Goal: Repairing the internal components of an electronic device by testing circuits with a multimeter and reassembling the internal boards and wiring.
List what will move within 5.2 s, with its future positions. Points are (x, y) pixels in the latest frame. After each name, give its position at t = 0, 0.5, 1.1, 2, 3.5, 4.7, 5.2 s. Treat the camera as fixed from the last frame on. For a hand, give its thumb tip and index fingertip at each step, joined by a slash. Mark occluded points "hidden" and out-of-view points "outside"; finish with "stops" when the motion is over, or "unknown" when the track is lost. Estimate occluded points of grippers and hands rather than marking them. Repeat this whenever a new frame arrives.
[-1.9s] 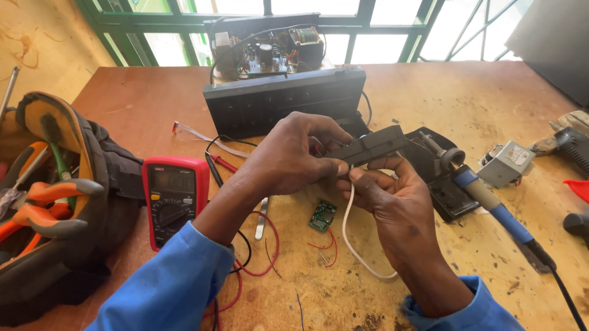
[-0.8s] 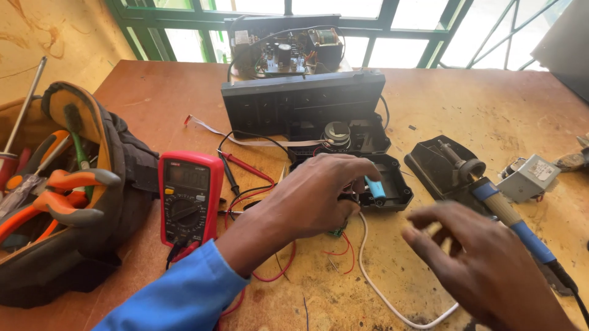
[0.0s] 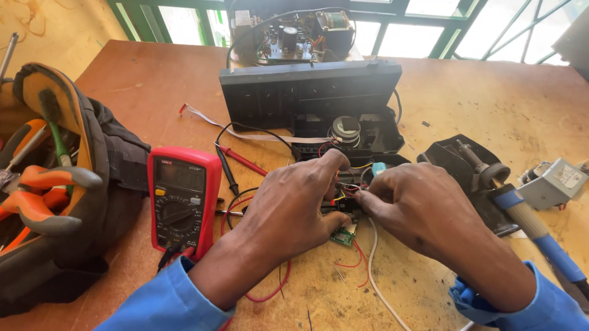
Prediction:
black casing half with blue battery: (352, 184) (352, 186) (355, 195) stops
thin white and black wires: (353, 188) (366, 191) (366, 202) (363, 224) (371, 225) (380, 214) (381, 214)
left hand: (348, 223)/(342, 176) (348, 216)/(343, 174) (352, 238)/(351, 239) (345, 237)/(343, 233) (336, 211)/(354, 184) (387, 223)/(374, 220) (380, 218)/(374, 217)
right hand: (354, 199)/(389, 216) (375, 199)/(381, 213) (378, 212)/(385, 219) (376, 237)/(381, 242) (380, 224)/(383, 232) (386, 215)/(377, 225) (384, 214)/(397, 232)

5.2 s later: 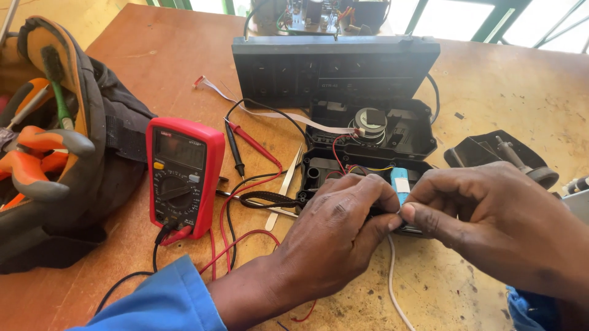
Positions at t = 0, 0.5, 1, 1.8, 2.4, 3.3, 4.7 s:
thin white and black wires: (398, 211) (387, 207) (393, 219) (394, 227) (392, 226) (389, 220) (394, 221)
left hand: (396, 217)/(389, 215) (387, 221)/(381, 197) (387, 226)/(389, 199) (385, 230)/(373, 201) (384, 228)/(373, 204) (381, 223)/(370, 206) (384, 220)/(373, 202)
right hand: (401, 213)/(413, 233) (429, 208)/(436, 217) (407, 230)/(407, 218) (423, 223)/(424, 237) (400, 232)/(405, 228) (398, 230)/(400, 225) (399, 228)/(405, 220)

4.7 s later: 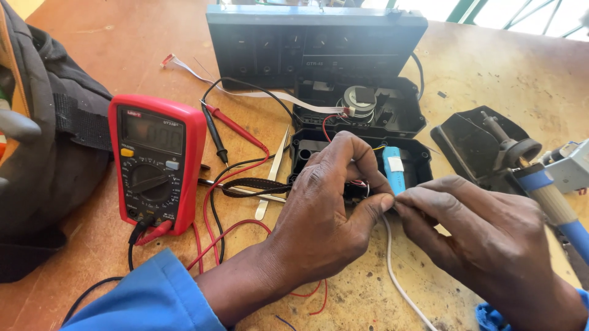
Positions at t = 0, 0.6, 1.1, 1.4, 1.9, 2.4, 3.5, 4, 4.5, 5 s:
thin white and black wires: (392, 200) (387, 204) (385, 203) (363, 196) (349, 177) (389, 192) (392, 205) (398, 224) (393, 220) (396, 225)
left hand: (381, 199)/(371, 181) (382, 207)/(361, 188) (386, 204)/(366, 183) (370, 212)/(383, 152) (333, 189)/(333, 147) (388, 194)/(385, 189) (391, 210)/(384, 211) (393, 223)/(391, 224) (388, 217)/(383, 220) (385, 224)/(381, 223)
right hand: (397, 206)/(403, 198) (397, 196)/(394, 221) (398, 203)/(402, 220) (400, 190)/(402, 194) (357, 192)/(362, 151) (384, 204)/(409, 166) (400, 210)/(403, 203) (402, 213)/(412, 240) (398, 227)/(403, 215) (430, 216)/(429, 243)

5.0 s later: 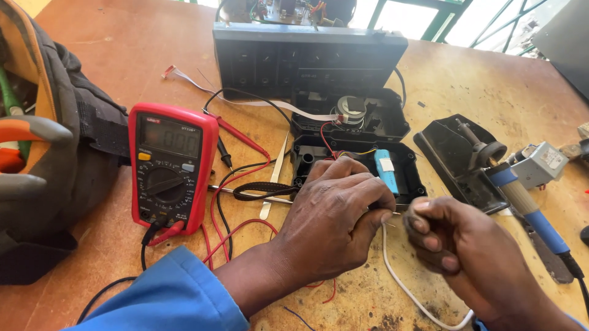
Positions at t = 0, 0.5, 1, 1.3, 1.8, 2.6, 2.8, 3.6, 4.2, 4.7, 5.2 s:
left hand: (386, 213)/(382, 213) (389, 213)/(383, 213) (394, 213)/(388, 218) (390, 213)/(385, 216) (388, 211)/(385, 211) (391, 211)/(391, 208) (389, 212)/(391, 207) (388, 203)/(387, 201) (394, 207)/(393, 205) (394, 207)/(394, 203) (410, 186)/(407, 176)
right hand: (421, 208)/(422, 232) (398, 216)/(402, 215) (399, 216)/(421, 230) (409, 205)/(417, 234) (403, 222)/(405, 207) (398, 210)/(399, 225) (398, 211)/(397, 222) (397, 207)/(394, 210) (399, 206)/(398, 211) (402, 205)/(399, 209) (429, 195)/(429, 211)

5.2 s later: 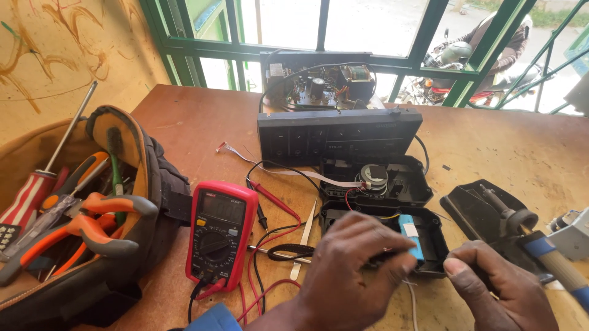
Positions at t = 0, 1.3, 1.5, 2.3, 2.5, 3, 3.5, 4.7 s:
red multimeter: (220, 236) (220, 236) (220, 236) (220, 236) (220, 236) (220, 236) (197, 206) (233, 204)
left hand: (414, 257)/(414, 247) (403, 265)/(380, 264) (400, 265)/(380, 263) (318, 188)/(324, 168) (260, 152)/(272, 136) (252, 186)/(209, 138) (237, 182)/(187, 133) (272, 181)/(230, 145)
right hand: (449, 262)/(453, 279) (398, 310)/outside (397, 313)/outside (407, 303)/(437, 328) (431, 277)/(448, 307) (445, 257)/(456, 290) (410, 281)/(421, 250) (357, 240)/(354, 233)

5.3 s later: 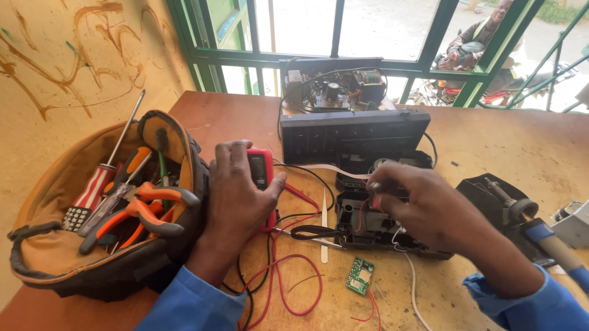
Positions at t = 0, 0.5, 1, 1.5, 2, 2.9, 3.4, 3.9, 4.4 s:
bundle of silver solder wire: (375, 195) (418, 182) (393, 229) (371, 234) (397, 226) (392, 220) (396, 236) (405, 241) (407, 244)
left hand: (283, 174)/(252, 144) (296, 168)/(261, 137) (405, 261)/(389, 209) (378, 235)/(379, 222) (382, 234)/(396, 226) (386, 224)/(383, 228) (389, 244)/(383, 250) (402, 239)/(396, 246) (402, 241)/(397, 249)
right hand: (378, 198)/(374, 197) (418, 188)/(412, 183) (397, 241)/(396, 229) (388, 254)/(383, 234) (410, 222)/(396, 220) (455, 199)/(445, 192) (460, 247)/(433, 242) (540, 258)/(495, 249) (581, 249)/(524, 234)

